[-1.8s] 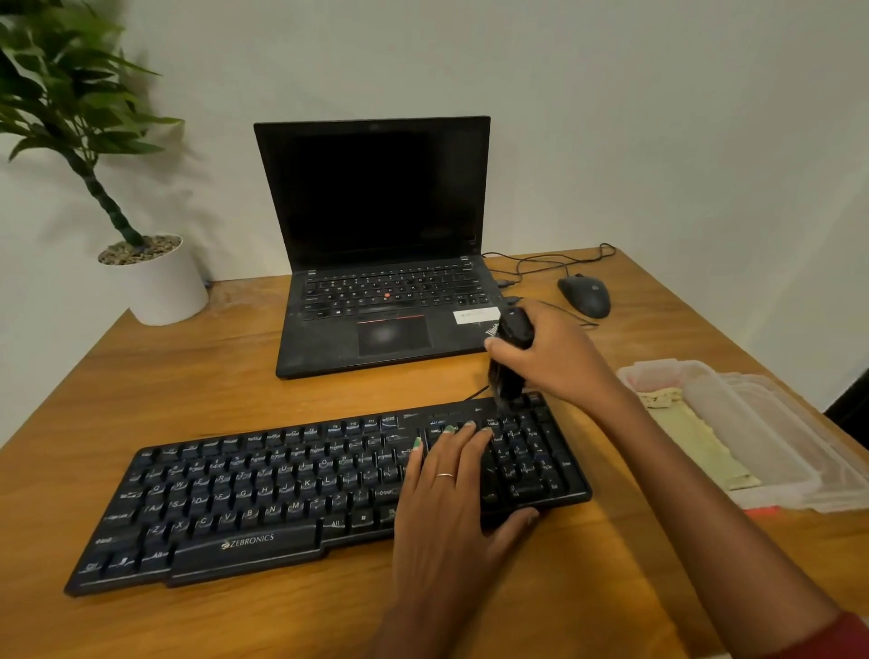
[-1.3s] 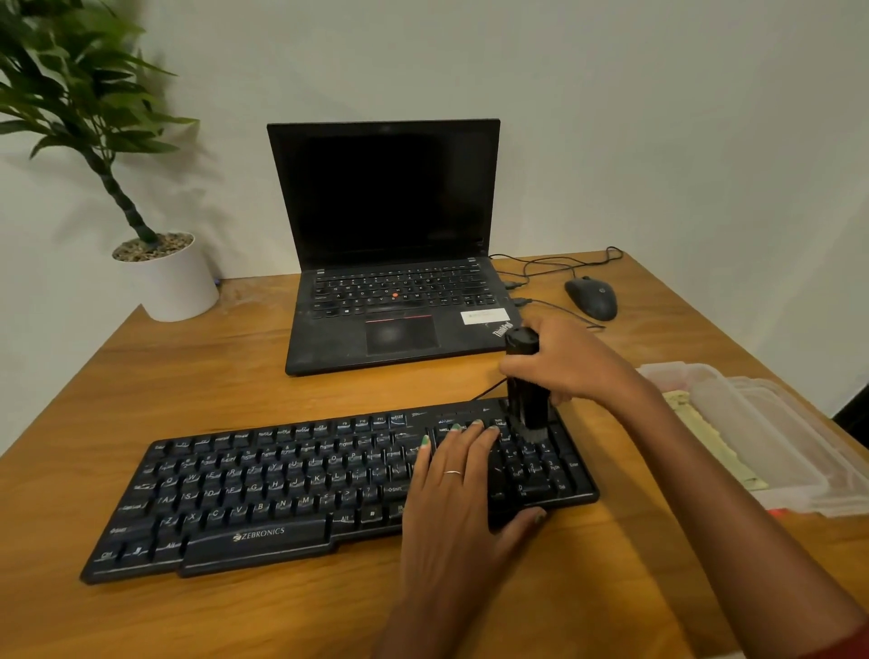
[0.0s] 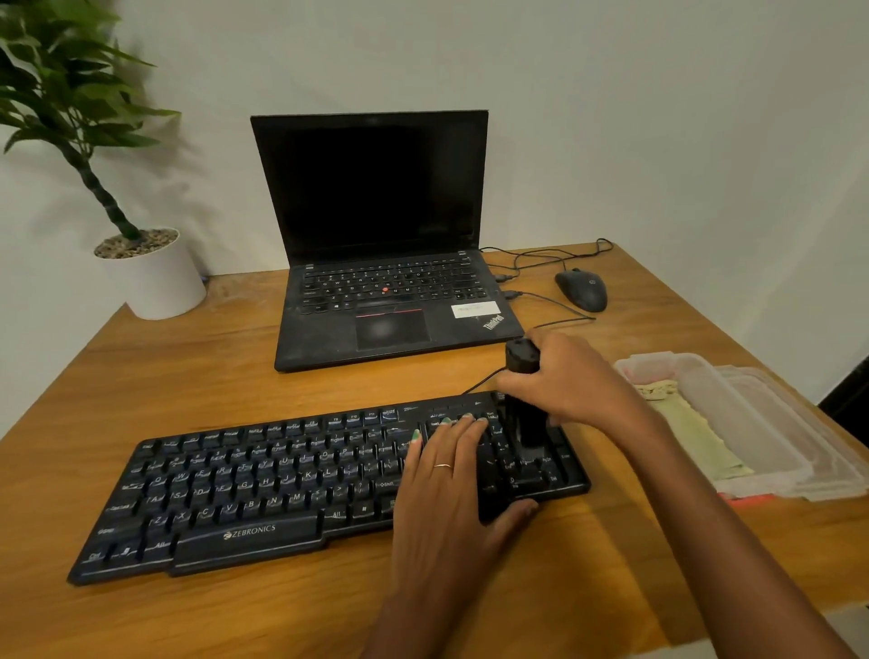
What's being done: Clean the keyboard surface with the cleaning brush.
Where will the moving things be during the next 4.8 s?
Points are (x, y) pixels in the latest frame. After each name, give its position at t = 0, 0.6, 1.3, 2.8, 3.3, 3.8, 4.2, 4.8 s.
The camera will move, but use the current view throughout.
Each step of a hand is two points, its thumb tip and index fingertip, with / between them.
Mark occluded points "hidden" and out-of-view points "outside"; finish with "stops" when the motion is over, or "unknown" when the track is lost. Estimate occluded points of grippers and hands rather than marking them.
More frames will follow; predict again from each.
black cleaning brush: (527, 395) (524, 395) (546, 434) (559, 413) (582, 445) (563, 416) (529, 426) (519, 412)
right hand: (493, 372)/(510, 365) (494, 374)/(511, 370) (509, 408)/(527, 404) (531, 389)/(547, 387) (544, 415)/(559, 411) (533, 395)/(553, 395) (500, 400)/(522, 399) (491, 384)/(516, 384)

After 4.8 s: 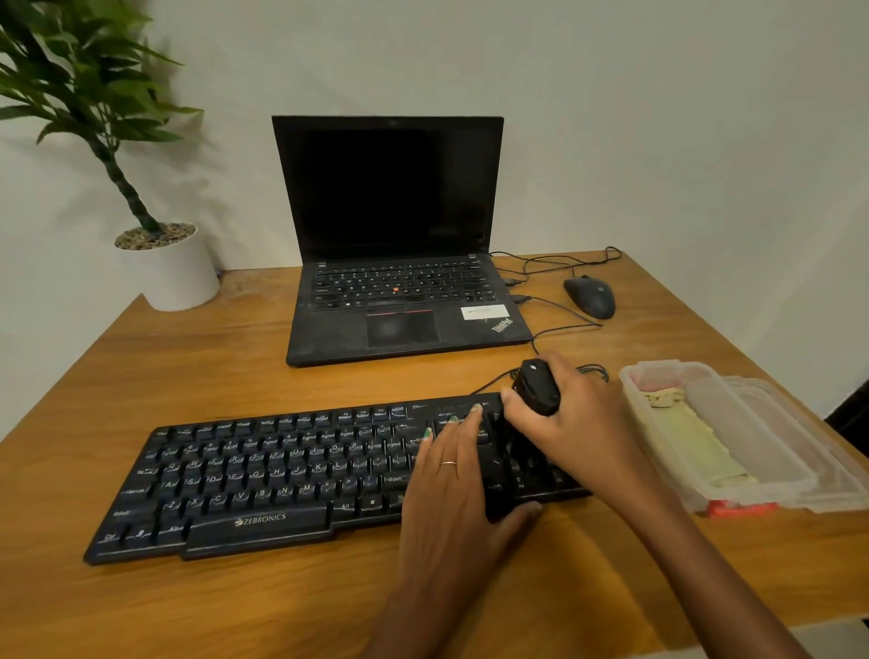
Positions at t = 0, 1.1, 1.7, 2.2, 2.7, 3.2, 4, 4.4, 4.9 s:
black cleaning brush: (528, 412) (531, 402) (511, 376) (506, 362) (509, 369) (526, 432) (534, 402) (552, 412) (565, 436)
right hand: (502, 384)/(526, 384) (501, 380)/(517, 375) (495, 349)/(508, 346) (488, 338)/(504, 332) (488, 346)/(501, 338) (496, 405)/(511, 401) (509, 373)/(533, 380) (527, 381)/(552, 384) (533, 410)/(547, 408)

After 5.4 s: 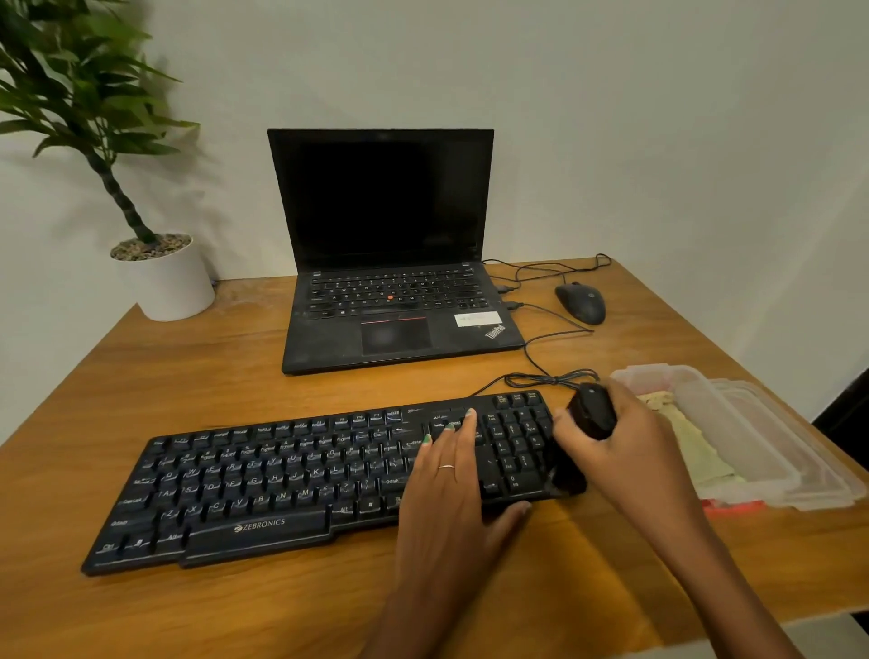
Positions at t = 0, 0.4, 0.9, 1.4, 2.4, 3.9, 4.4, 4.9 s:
black cleaning brush: (580, 436) (586, 435) (536, 413) (534, 416) (540, 400) (588, 420) (519, 456) (508, 384)
right hand: (556, 407)/(573, 412) (559, 407)/(579, 412) (512, 388)/(531, 391) (510, 390)/(531, 395) (519, 376)/(537, 379) (563, 396)/(582, 399) (494, 427)/(512, 421) (489, 360)/(506, 360)

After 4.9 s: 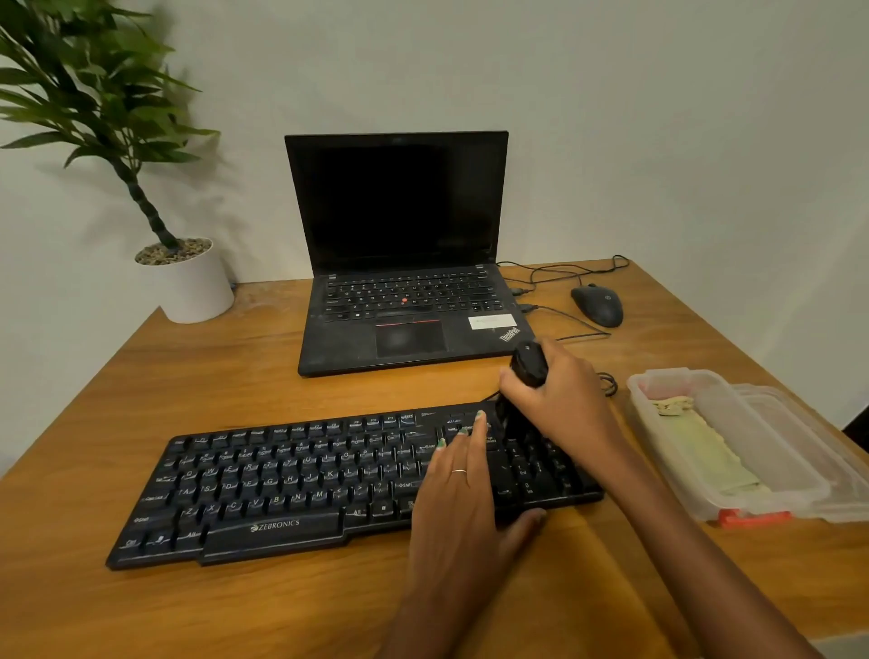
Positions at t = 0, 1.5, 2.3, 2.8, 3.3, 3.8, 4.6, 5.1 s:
black cleaning brush: (521, 389) (550, 447) (512, 406) (509, 407) (516, 401) (510, 387) (485, 357) (456, 365)
left hand: (556, 506)/(479, 416) (489, 505)/(424, 448) (475, 496)/(423, 455) (471, 492)/(422, 455) (470, 494)/(424, 456) (468, 495)/(423, 458) (462, 490)/(423, 457) (464, 489)/(423, 456)
right hand: (502, 364)/(520, 364) (513, 440)/(533, 421) (481, 389)/(502, 378) (478, 390)/(499, 378) (484, 388)/(507, 377) (485, 373)/(505, 359) (461, 347)/(477, 332) (433, 354)/(454, 342)

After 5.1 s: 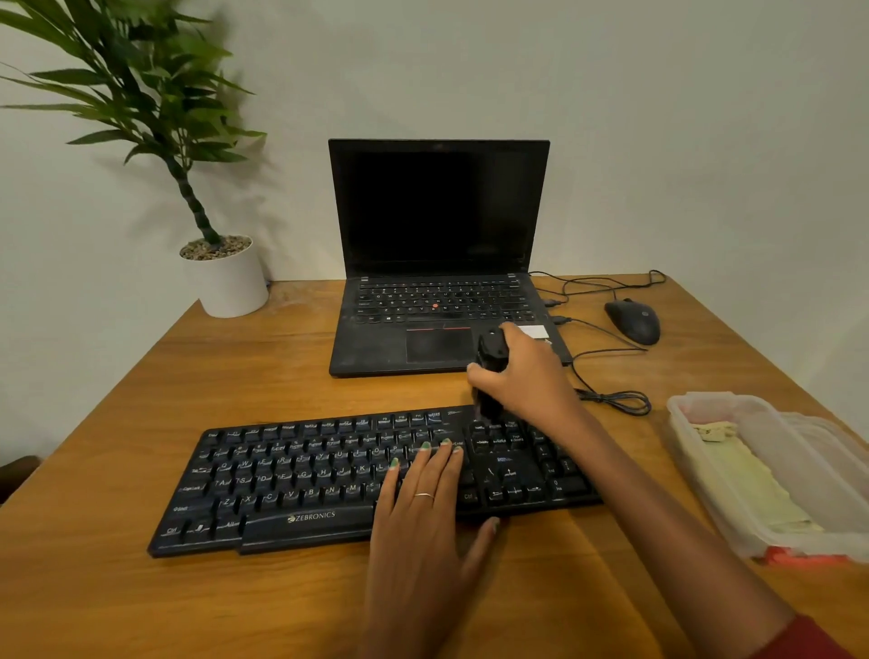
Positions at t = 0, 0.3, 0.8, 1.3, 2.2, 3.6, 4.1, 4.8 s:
black cleaning brush: (490, 375) (489, 373) (469, 379) (448, 370) (498, 372) (513, 384) (531, 414) (523, 397)
right hand: (467, 363)/(489, 352) (466, 359)/(488, 350) (446, 365)/(463, 352) (423, 357)/(449, 335) (475, 360)/(499, 346) (488, 369)/(512, 356) (502, 390)/(523, 373) (497, 381)/(514, 369)

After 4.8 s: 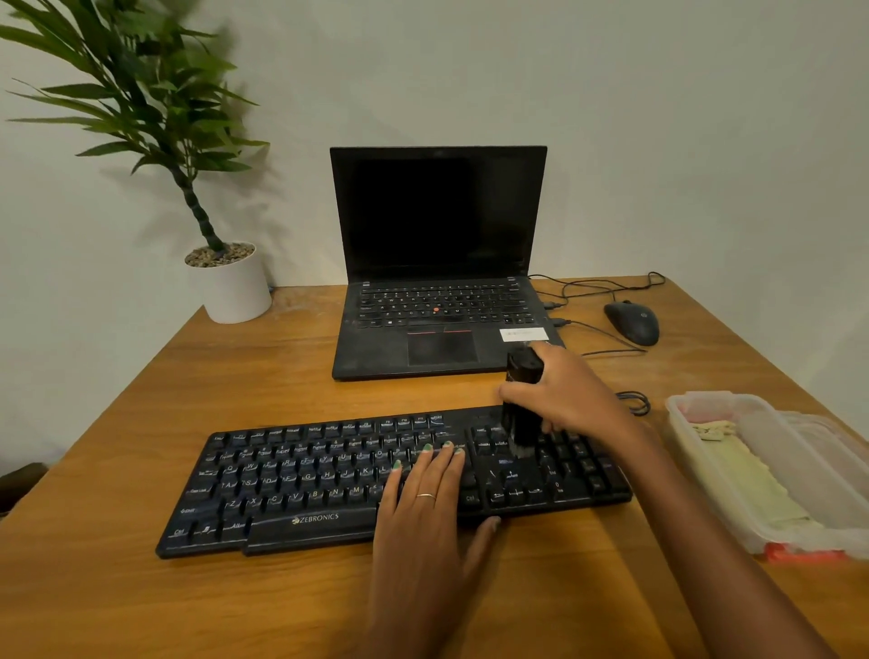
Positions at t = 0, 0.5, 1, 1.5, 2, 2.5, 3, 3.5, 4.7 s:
black cleaning brush: (523, 398) (545, 417) (550, 427) (574, 449) (586, 469) (572, 468) (538, 424) (506, 430) (488, 426)
right hand: (498, 383)/(513, 371) (520, 397)/(538, 389) (523, 408)/(546, 404) (538, 433)/(559, 422) (551, 458)/(571, 446) (540, 460)/(561, 452) (505, 423)/(525, 408) (500, 446)/(478, 421) (455, 434)/(465, 408)

